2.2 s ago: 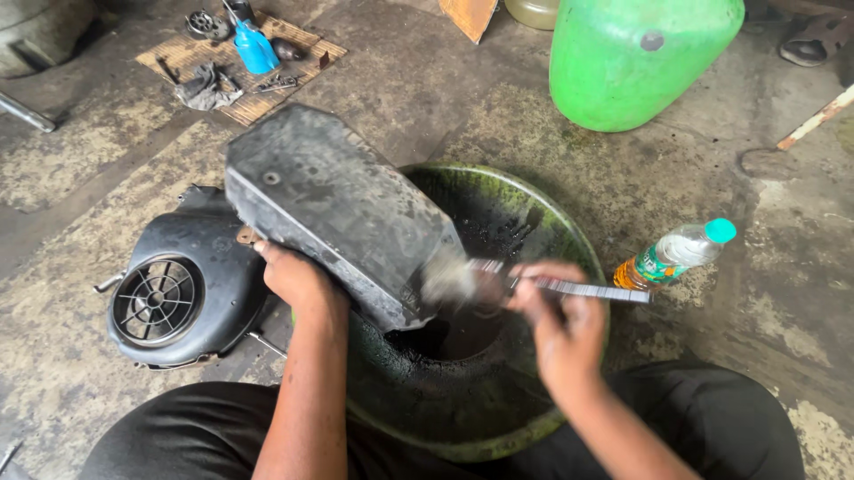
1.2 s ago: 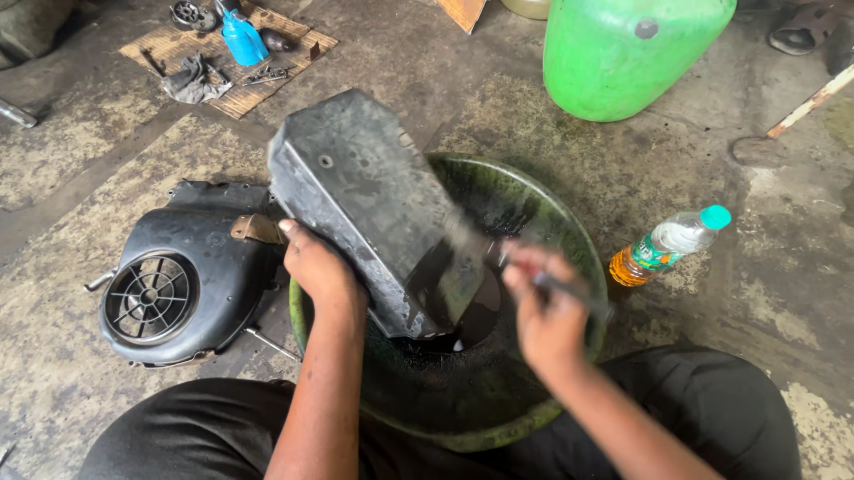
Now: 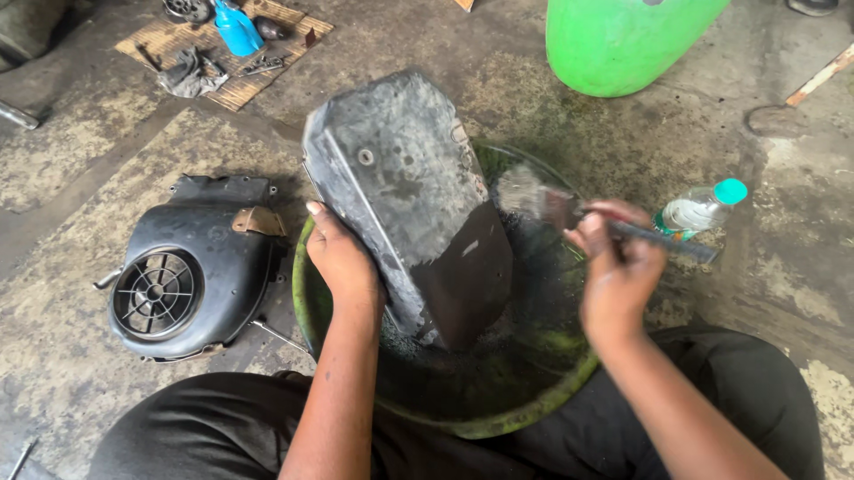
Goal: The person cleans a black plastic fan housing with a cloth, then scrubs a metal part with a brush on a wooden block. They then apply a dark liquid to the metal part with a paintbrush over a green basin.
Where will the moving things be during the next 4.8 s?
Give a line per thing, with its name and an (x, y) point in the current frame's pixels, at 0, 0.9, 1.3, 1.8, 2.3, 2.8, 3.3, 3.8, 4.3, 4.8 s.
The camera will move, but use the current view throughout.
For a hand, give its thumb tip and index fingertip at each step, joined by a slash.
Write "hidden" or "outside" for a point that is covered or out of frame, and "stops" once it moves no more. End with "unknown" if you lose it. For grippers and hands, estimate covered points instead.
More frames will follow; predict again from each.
dark angular metal cover: (411, 207) (399, 205) (416, 205) (410, 202) (410, 205) (433, 217) (437, 219) (442, 228) (437, 205) (447, 231)
black-handled paintbrush: (594, 219) (503, 301) (603, 201) (523, 244) (514, 284) (559, 227) (634, 179) (544, 211) (481, 266) (548, 223)
left hand: (310, 204)/(359, 207) (321, 197)/(358, 210) (321, 198)/(365, 198) (329, 200)/(372, 204) (327, 199)/(371, 200) (348, 195)/(389, 198) (346, 196)/(387, 196) (351, 203)/(393, 206) (355, 203)/(397, 205) (367, 204)/(405, 207)
right hand: (584, 224)/(587, 213) (496, 288)/(502, 277) (609, 197)/(609, 193) (536, 245)/(534, 235) (510, 271)/(519, 264) (548, 223)/(554, 216) (627, 173)/(633, 167) (539, 214)/(548, 206) (478, 258)/(492, 247) (532, 220)/(542, 218)

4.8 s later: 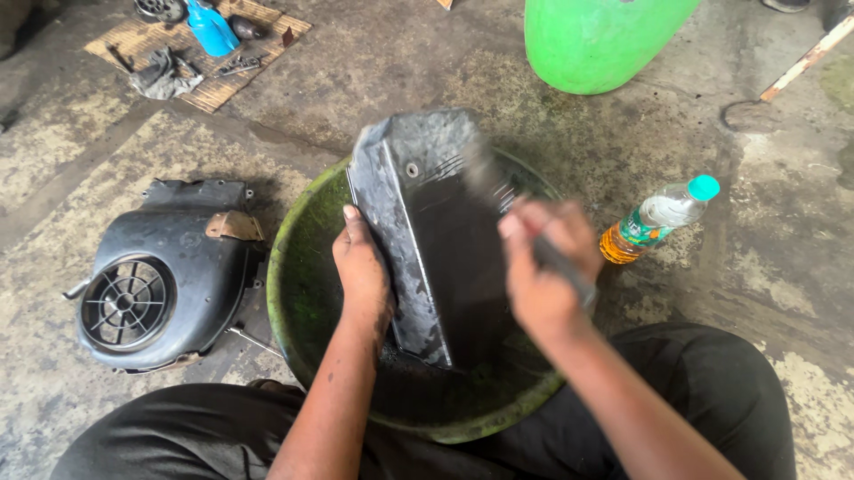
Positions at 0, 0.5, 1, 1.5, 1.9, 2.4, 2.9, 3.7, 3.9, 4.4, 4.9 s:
dark angular metal cover: (430, 233) (446, 241) (443, 247) (442, 234) (441, 244) (446, 243) (430, 240) (443, 244) (434, 251) (450, 244) (448, 247)
black-handled paintbrush: (527, 227) (580, 195) (605, 179) (545, 200) (496, 229) (618, 160) (569, 169) (596, 172) (534, 214) (625, 169) (584, 169)
left hand: (346, 209)/(386, 210) (356, 206)/(397, 211) (356, 208)/(397, 213) (352, 208)/(393, 212) (367, 204)/(410, 213) (367, 199)/(408, 213) (355, 194)/(392, 222) (364, 195)/(398, 216) (376, 198)/(398, 226) (371, 200)/(409, 220) (368, 202)/(406, 228)
right hand: (510, 224)/(521, 222) (562, 191)/(571, 184) (590, 174)/(598, 166) (543, 200)/(548, 195) (498, 228)/(498, 227) (616, 152)/(625, 147) (573, 167)/(578, 166) (576, 165)/(585, 161) (522, 208)/(535, 200) (641, 158)/(636, 159) (617, 172)/(616, 159)

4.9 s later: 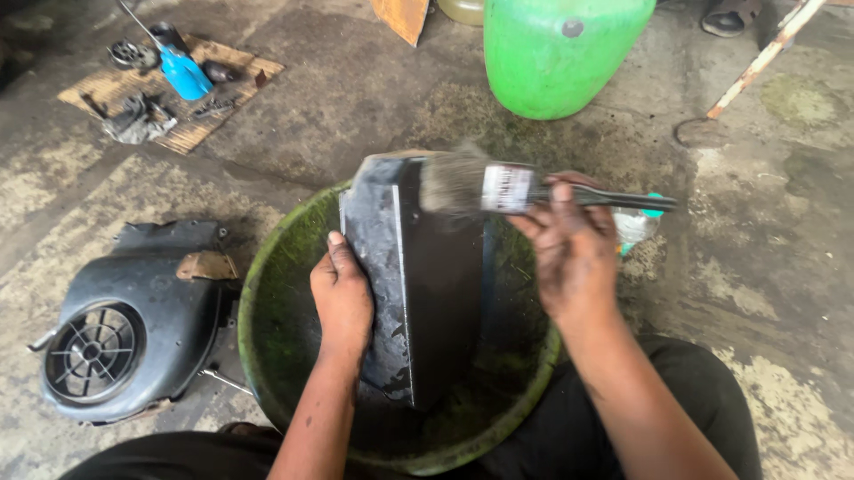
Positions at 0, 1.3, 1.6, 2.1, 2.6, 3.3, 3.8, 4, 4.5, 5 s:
dark angular metal cover: (416, 273) (403, 285) (355, 228) (355, 256) (358, 230) (340, 223) (312, 221) (303, 187) (290, 197) (309, 207)
black-handled paintbrush: (536, 193) (497, 190) (435, 326) (461, 131) (470, 378) (514, 347) (499, 309) (473, 312) (444, 327) (457, 187)
left hand: (335, 235)/(375, 257) (314, 222)/(353, 241) (255, 216)/(301, 217) (251, 201)/(298, 217) (251, 219)/(283, 216) (227, 218)/(270, 195) (238, 204)/(263, 201) (243, 211)/(248, 190) (298, 227)/(263, 203) (329, 243)/(304, 212)
right hand: (566, 196)/(565, 183) (484, 212)/(484, 197) (443, 349)/(440, 331) (445, 155)/(439, 148) (498, 399)/(475, 399) (532, 362)/(512, 346) (488, 315)/(490, 309) (468, 316)/(471, 311) (439, 338)/(444, 325) (465, 187)/(465, 180)

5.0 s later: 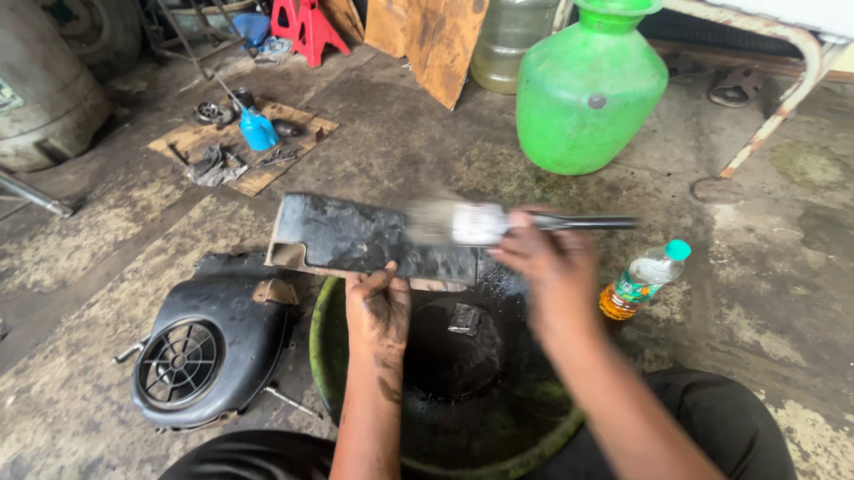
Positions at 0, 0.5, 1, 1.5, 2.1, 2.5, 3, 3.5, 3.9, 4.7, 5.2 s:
dark angular metal cover: (374, 240) (375, 228) (378, 230) (380, 231) (414, 244) (454, 265) (432, 260) (405, 251) (408, 249) (402, 269) (396, 272)
black-handled paintbrush: (510, 224) (525, 255) (450, 169) (553, 260) (456, 174) (473, 199) (472, 172) (504, 273) (505, 278) (600, 275) (553, 307)
left hand: (389, 271)/(368, 244) (389, 267)/(371, 240) (407, 276)/(394, 244) (388, 272)/(370, 241) (419, 279)/(403, 230) (423, 292)/(415, 229) (426, 292)/(424, 232) (359, 234)/(385, 220) (358, 242)/(384, 224) (325, 249)/(355, 229) (322, 254)/(349, 233)
right hand: (518, 224)/(516, 218) (532, 249)/(533, 247) (446, 167)/(452, 166) (561, 246)/(566, 249) (450, 162)/(454, 164) (470, 183)/(474, 177) (468, 176)/(470, 167) (485, 276)/(491, 265) (493, 282)/(495, 274) (602, 268)/(601, 263) (578, 291)/(573, 286)

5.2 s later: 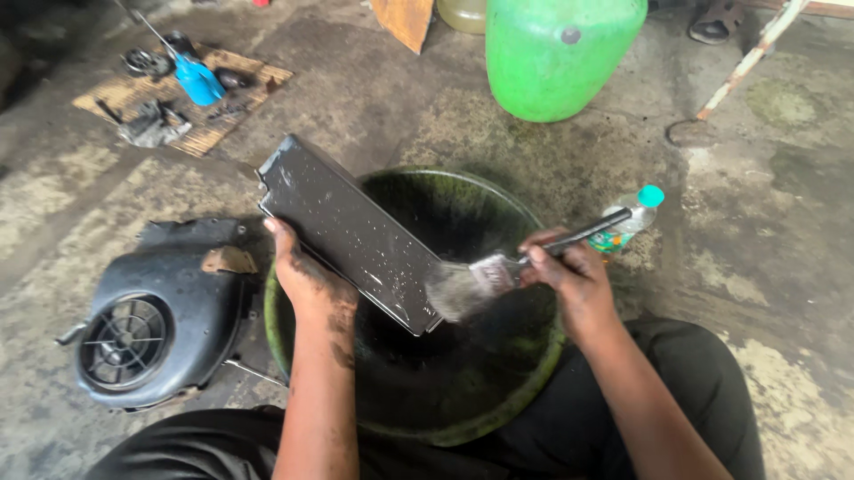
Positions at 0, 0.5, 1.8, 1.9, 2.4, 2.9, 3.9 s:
dark angular metal cover: (354, 235) (332, 238) (421, 231) (422, 235) (435, 242) (447, 241) (427, 262)
black-handled paintbrush: (523, 263) (564, 242) (583, 108) (557, 140) (603, 115) (584, 107) (579, 224)
left hand: (266, 219)/(298, 193) (228, 240)/(260, 200) (407, 213)/(423, 215) (409, 214)/(422, 215) (407, 214)/(424, 215) (422, 221)/(428, 216) (377, 222)/(379, 184)
right hand: (549, 245)/(544, 240) (583, 242)/(574, 236) (583, 102)/(579, 105) (581, 105)/(576, 110) (625, 90)/(624, 93) (609, 85)/(603, 94) (585, 216)/(582, 214)

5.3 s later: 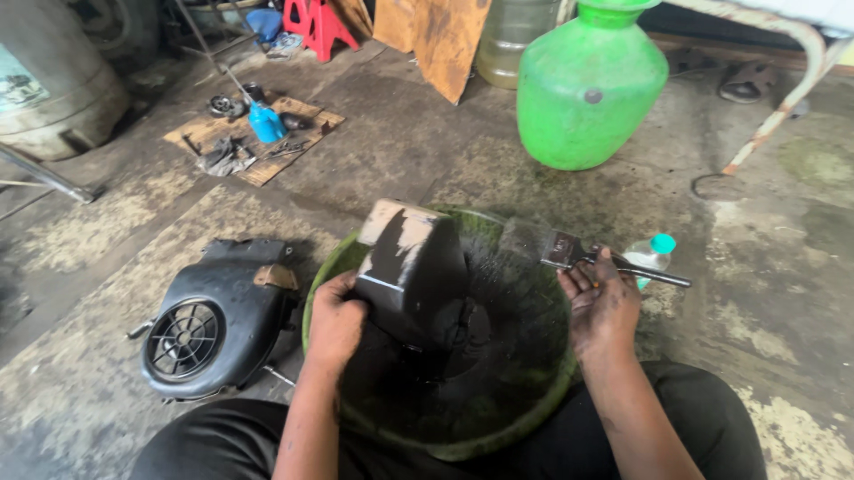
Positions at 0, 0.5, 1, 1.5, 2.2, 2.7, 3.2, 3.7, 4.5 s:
dark angular metal cover: (411, 273) (404, 288) (440, 293) (437, 291) (445, 292) (447, 294) (442, 295) (438, 299) (420, 299)
black-handled paintbrush: (587, 256) (574, 261) (529, 268) (570, 247) (531, 256) (519, 209) (523, 189) (519, 190) (521, 234)
left hand: (356, 306)/(363, 274) (385, 318)/(362, 286) (419, 303)/(418, 307) (425, 308)/(414, 321) (434, 318)/(430, 306) (429, 320)/(421, 320) (428, 318)/(417, 317) (426, 317)/(416, 316) (404, 310)/(401, 313)
right hand: (604, 253)/(601, 252) (591, 254)/(588, 254) (552, 254)/(547, 250) (579, 236)/(573, 240) (541, 229)/(544, 231) (527, 188)/(527, 193) (518, 175)/(527, 175) (512, 177)/(517, 180) (548, 220)/(544, 222)

